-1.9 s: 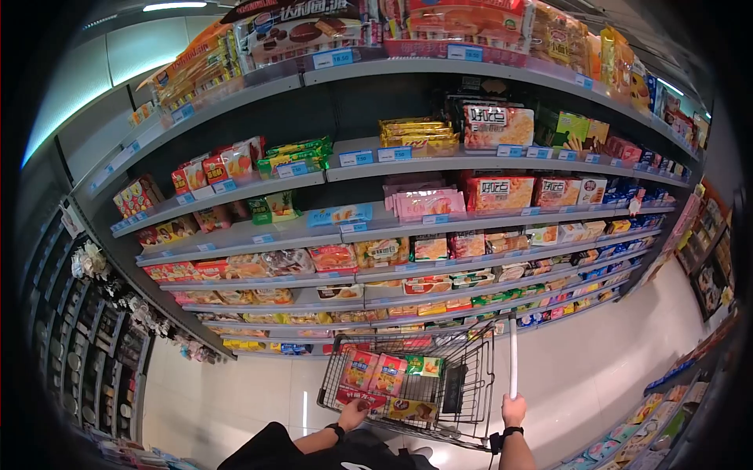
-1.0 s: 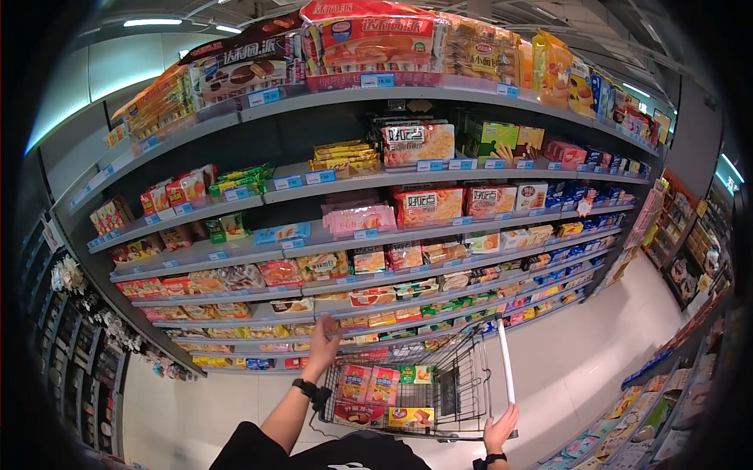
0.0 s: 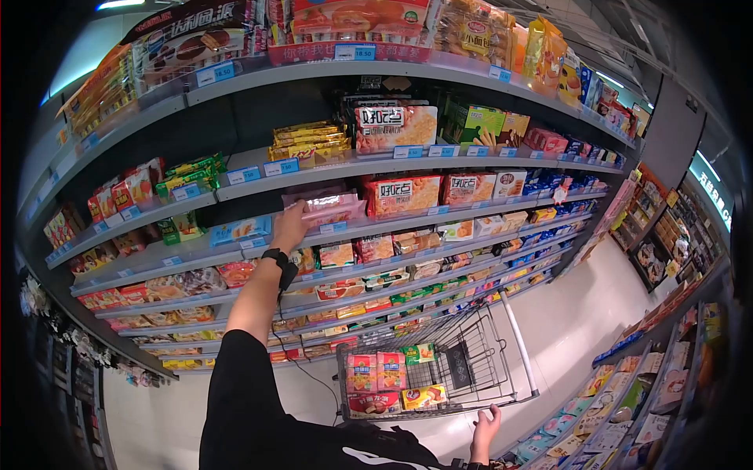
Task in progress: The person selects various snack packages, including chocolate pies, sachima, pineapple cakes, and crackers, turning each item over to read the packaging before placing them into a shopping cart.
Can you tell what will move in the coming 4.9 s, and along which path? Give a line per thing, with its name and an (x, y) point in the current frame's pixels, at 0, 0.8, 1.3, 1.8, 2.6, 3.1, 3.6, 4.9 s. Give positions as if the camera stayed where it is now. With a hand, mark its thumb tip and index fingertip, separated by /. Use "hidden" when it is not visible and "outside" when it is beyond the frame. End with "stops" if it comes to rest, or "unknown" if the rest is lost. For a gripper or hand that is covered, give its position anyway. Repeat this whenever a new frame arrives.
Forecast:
pink snack packet: (329, 208) (390, 389) (376, 430) (383, 457) (360, 443) (365, 462) outside (486, 418)
left hand: (311, 225)/(307, 212) (354, 386)/(344, 369) (339, 437)/(329, 408) (350, 463)/(339, 435) (331, 444)/(331, 412) (341, 463)/(359, 453) outside (479, 448)/(486, 433)
right hand: (479, 414)/(491, 406) (428, 409)/(424, 397) (430, 437)/(413, 440) (414, 467)/(409, 462) (358, 454)/(369, 444) outside/(364, 462) outside (481, 441)/(504, 411)

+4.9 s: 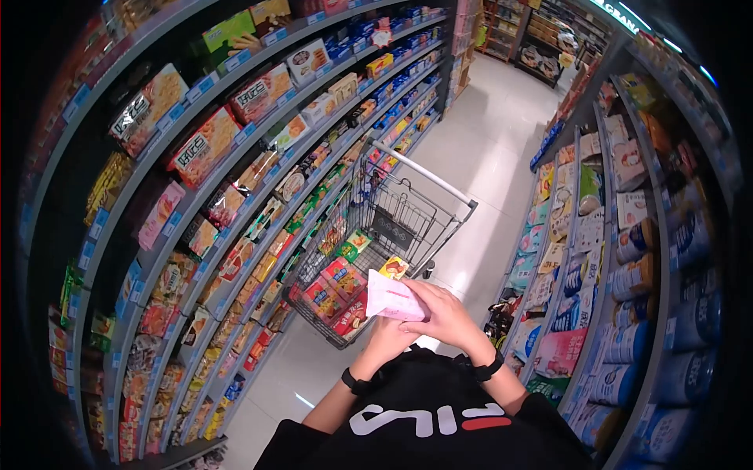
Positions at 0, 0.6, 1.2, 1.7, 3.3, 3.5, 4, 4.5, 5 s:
pink snack packet: (395, 298) (385, 249) (369, 258) stops
pink snack packet: (161, 214) (161, 214) (161, 214) (161, 214) (161, 209) (161, 226) (367, 293) (386, 288) (431, 266)
left hand: (421, 330)/(419, 310) (349, 318)/(336, 307) (389, 400)/(386, 406) (342, 343)/(332, 342) (153, 222)/(146, 213) (164, 233)/(154, 229) (360, 307)/(355, 290) (364, 290)/(356, 281) (418, 266)/(417, 264)
right hand: (407, 327)/(406, 282) (383, 237)/(381, 236) (378, 256)/(381, 258) (402, 258)/(401, 257) (479, 287)/(478, 288) (472, 266)/(472, 267) (370, 289)/(360, 273) (401, 267)/(402, 259) (462, 243)/(459, 235)

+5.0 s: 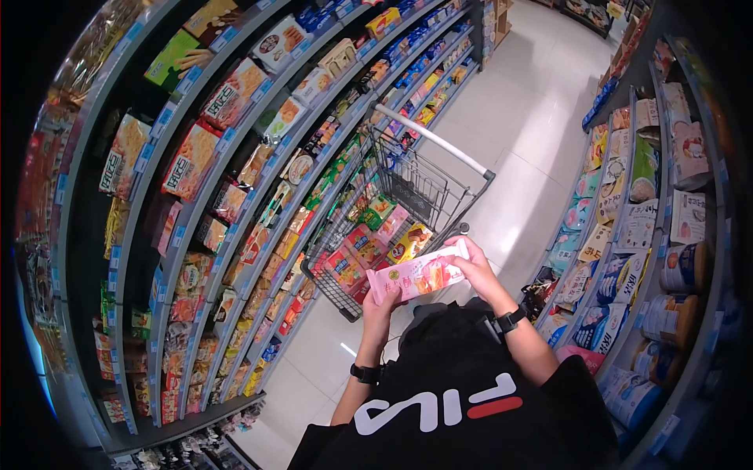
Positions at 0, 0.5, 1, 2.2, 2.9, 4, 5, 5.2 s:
pink snack packet: (418, 275) (471, 266) (461, 273) (430, 272) (465, 267) (441, 290) (411, 262) (392, 274)
left hand: (389, 285)/(393, 279) (467, 289)/(452, 277) (451, 304)/(450, 296) (458, 300)/(442, 284) (480, 311)/(462, 298) (456, 299)/(442, 289) (415, 294)/(418, 278) (380, 292)/(367, 278)
right hand: (448, 258)/(445, 247) (504, 247)/(496, 242) (494, 257)/(483, 246) (469, 305)/(453, 288) (491, 267)/(475, 239) (485, 266)/(471, 247) (435, 272)/(421, 259) (413, 281)/(402, 267)

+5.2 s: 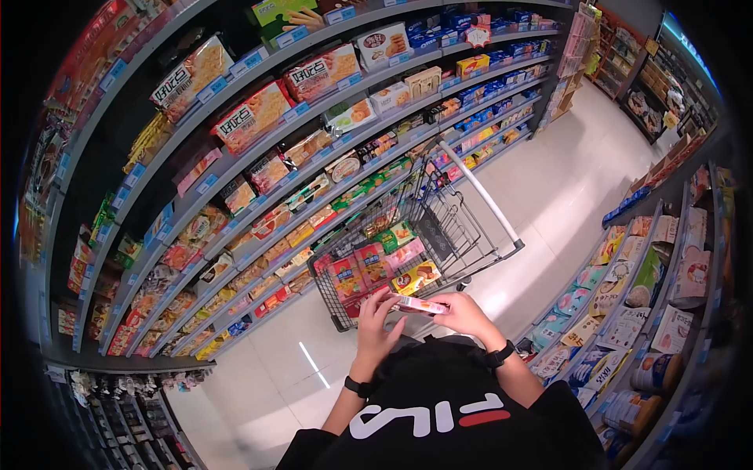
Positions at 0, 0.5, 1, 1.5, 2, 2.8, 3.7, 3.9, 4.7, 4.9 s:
pink snack packet: (419, 305) (364, 282) (377, 255) (406, 245) (406, 255) (407, 242) stops
left hand: (405, 319)/(400, 302) (363, 300)/(363, 284) (372, 276)/(367, 266) (362, 335)/(356, 334) (366, 338)/(364, 342) (349, 355)/(349, 356) (311, 332)/(306, 327) (284, 287)/(278, 280) (236, 141)/(219, 143) (239, 135)/(226, 130)
right hand: (436, 318)/(429, 302) (380, 300)/(375, 287) (373, 260)/(380, 255) (405, 243)/(406, 249) (411, 260)/(414, 260) (433, 264)/(432, 262) (417, 282)/(418, 269) (395, 260)/(394, 246) (267, 116)/(278, 93) (267, 122)/(276, 95)

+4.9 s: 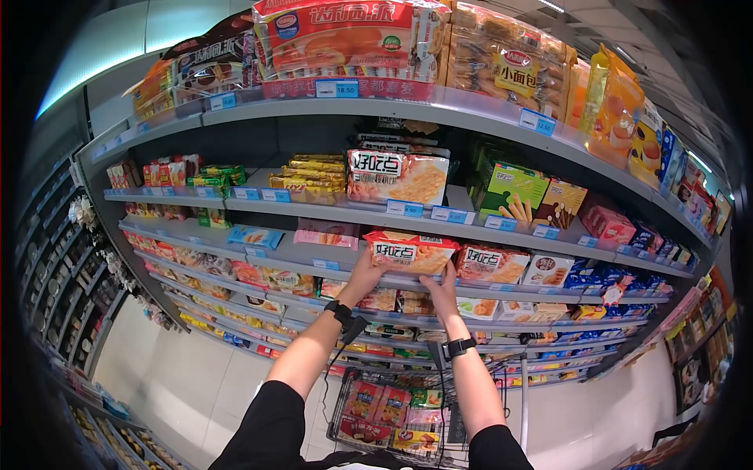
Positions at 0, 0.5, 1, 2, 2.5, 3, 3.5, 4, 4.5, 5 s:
red and white cracker package: (411, 254) (372, 383) (341, 437) outside outside outside outside outside outside outside
left hand: (390, 263)/(382, 243) (341, 380)/(342, 370) (310, 435)/(317, 426) outside outside outside outside outside outside outside
right hand: (421, 278)/(445, 256) (398, 405)/(411, 394) (373, 448)/(404, 420) outside outside outside outside outside outside outside

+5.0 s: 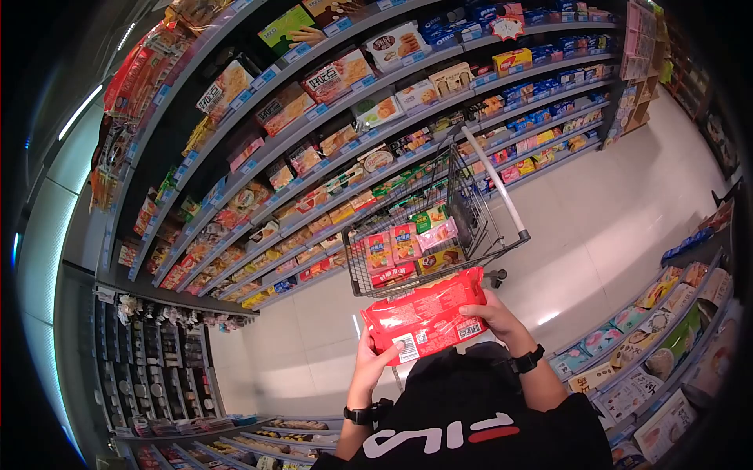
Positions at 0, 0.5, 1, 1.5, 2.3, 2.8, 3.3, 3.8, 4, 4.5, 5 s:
red and white cracker package: (426, 316) (417, 301) (372, 271) (361, 277) (399, 241) (436, 254) (444, 264) stops
left hand: (402, 342)/(384, 316) (410, 335)/(396, 316) (359, 301)/(359, 288) (324, 281)/(336, 273) (368, 292)/(364, 284) (358, 354)/(360, 357) (367, 357)/(367, 359) (355, 326)/(357, 328) (351, 320)/(352, 320) (332, 284)/(332, 281) (297, 143)/(293, 137)
right hand: (462, 309)/(455, 292) (433, 320)/(442, 296) (379, 333)/(364, 304) (375, 265)/(386, 245) (413, 246)/(419, 228) (443, 247)/(449, 240) (442, 272)/(447, 268) (433, 276)/(448, 275) (439, 281)/(446, 274) (460, 251)/(466, 247) (383, 110)/(385, 102)

